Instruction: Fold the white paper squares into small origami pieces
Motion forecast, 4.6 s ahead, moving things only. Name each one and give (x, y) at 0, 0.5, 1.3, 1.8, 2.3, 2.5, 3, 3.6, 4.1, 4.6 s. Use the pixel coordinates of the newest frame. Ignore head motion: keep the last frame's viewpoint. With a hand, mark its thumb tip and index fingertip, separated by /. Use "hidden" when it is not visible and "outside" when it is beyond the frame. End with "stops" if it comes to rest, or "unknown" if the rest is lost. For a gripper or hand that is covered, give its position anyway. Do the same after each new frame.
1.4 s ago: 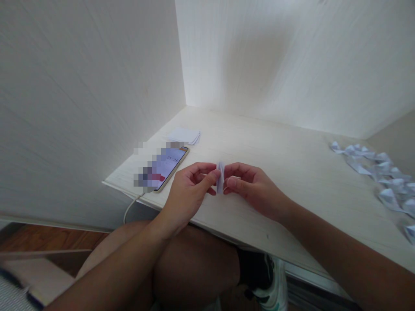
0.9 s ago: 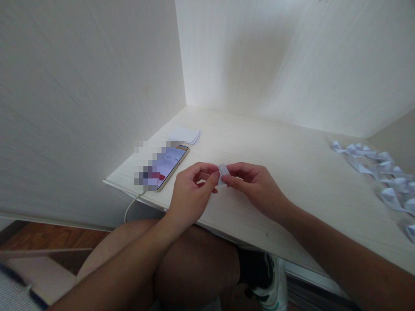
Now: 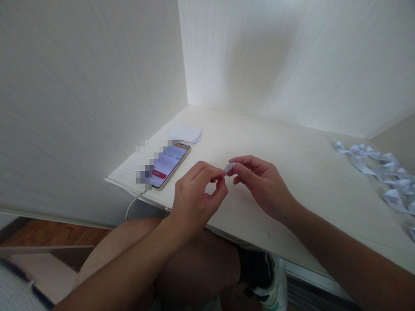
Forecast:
small folded white paper: (230, 168) (228, 168) (226, 170) (224, 169) (224, 165) (227, 166) (234, 167) (230, 181) (229, 181) (231, 185)
left hand: (219, 178)/(227, 178) (222, 176)/(223, 172) (225, 170)/(221, 170) (220, 167)/(220, 167) (217, 168)/(221, 164) (220, 170)/(222, 166) (230, 178)/(228, 172) (230, 179)/(236, 173) (228, 178)/(229, 181) (228, 182)/(232, 186)
right hand: (231, 165)/(229, 164) (229, 167)/(232, 169) (226, 172)/(232, 171) (224, 174)/(227, 171) (225, 176)/(220, 171) (225, 177)/(217, 173) (231, 173)/(233, 184) (232, 175)/(230, 191) (228, 175)/(228, 192) (226, 180)/(229, 194)

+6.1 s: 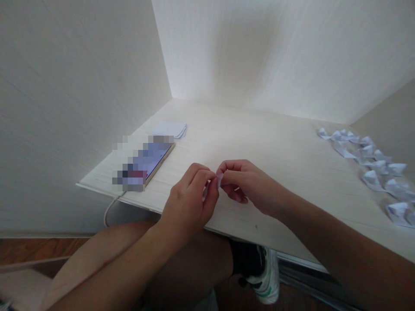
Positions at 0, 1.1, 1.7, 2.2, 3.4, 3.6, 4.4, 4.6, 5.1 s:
small folded white paper: (219, 180) (218, 175) (213, 175) (215, 179) (214, 174) (216, 175) (218, 173) (220, 174) (216, 169)
left hand: (215, 178)/(218, 183) (216, 178)/(219, 184) (209, 174)/(211, 180) (212, 176)/(215, 180) (220, 182)/(212, 165) (221, 184)/(212, 164) (223, 180)/(212, 158) (225, 182)/(214, 161) (223, 176)/(217, 164)
right hand: (219, 181)/(221, 181) (217, 176)/(218, 180) (209, 179)/(215, 174) (213, 175)/(219, 171) (224, 165)/(227, 162) (225, 166)/(229, 162) (227, 166)/(229, 160) (229, 168)/(229, 158) (223, 164)/(224, 158)

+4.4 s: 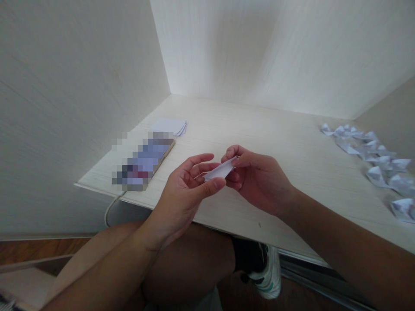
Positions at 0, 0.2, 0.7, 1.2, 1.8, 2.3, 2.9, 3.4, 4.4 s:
small folded white paper: (220, 171) (223, 172) (219, 168) (219, 165) (222, 159) (220, 161) (219, 162) (218, 165) (215, 167)
left hand: (227, 179)/(214, 156) (229, 181)/(216, 159) (226, 175)/(220, 162) (223, 172)/(215, 160) (216, 164)/(209, 156) (212, 162)/(206, 154) (209, 159)/(205, 154) (206, 165)/(202, 163) (203, 169)/(198, 163)
right hand: (231, 164)/(232, 158) (233, 166)/(232, 156) (227, 162)/(227, 155) (229, 160)/(227, 151) (232, 155)/(231, 147) (231, 156)/(227, 151) (230, 157)/(228, 152) (227, 159)/(227, 154) (225, 163)/(225, 157)

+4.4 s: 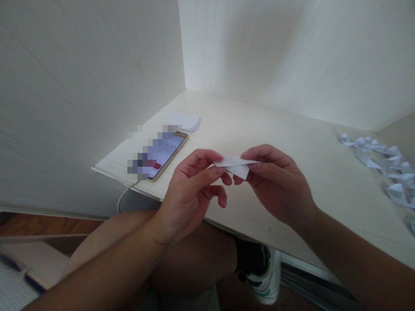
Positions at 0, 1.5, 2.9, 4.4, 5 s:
small folded white paper: (237, 166) (240, 160) (233, 170) stops
left hand: (225, 167)/(220, 160) (234, 162)/(229, 154) (223, 162)/(222, 161) (220, 171)/(217, 168) (218, 170)/(214, 169)
right hand: (247, 163)/(248, 157) (249, 156)/(247, 151) (241, 167)/(241, 163) (239, 171)/(240, 165) (238, 170)/(238, 165)

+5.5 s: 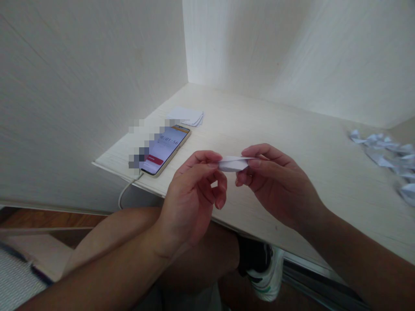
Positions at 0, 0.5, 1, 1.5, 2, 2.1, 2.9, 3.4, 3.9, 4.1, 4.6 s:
small folded white paper: (233, 163) (231, 170) (246, 165) (245, 158) (244, 158) (245, 161) (258, 191) (250, 177) (233, 160) (233, 160) (229, 158)
left hand: (218, 162)/(219, 159) (218, 166)/(214, 166) (235, 170)/(233, 165) (234, 156)/(228, 150) (234, 154)/(224, 146) (237, 156)/(225, 147) (252, 189)/(254, 179) (250, 176)/(249, 177) (236, 152)/(230, 150) (238, 157)/(234, 151) (235, 157)/(222, 149)
right hand: (245, 161)/(248, 156) (242, 170)/(243, 163) (254, 158)/(252, 154) (265, 146)/(255, 147) (264, 159)/(264, 151) (264, 164)/(265, 154) (277, 180)/(265, 169) (254, 168)/(258, 163) (251, 154)/(239, 158) (240, 163)/(236, 160) (235, 161)/(233, 165)

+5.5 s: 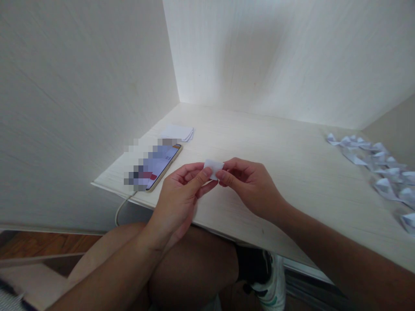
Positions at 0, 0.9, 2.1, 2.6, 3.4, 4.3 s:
small folded white paper: (213, 168) (220, 176) (220, 179) (220, 179) (221, 176) (213, 179)
left hand: (214, 166)/(207, 166) (219, 172)/(217, 164) (226, 177)/(218, 170) (225, 177)/(218, 169) (228, 178)/(219, 168) (222, 180)/(216, 160)
right hand: (211, 174)/(216, 173) (229, 174)/(224, 173) (227, 173)/(221, 176) (226, 172)/(220, 177) (224, 169)/(220, 173) (215, 177)/(219, 181)

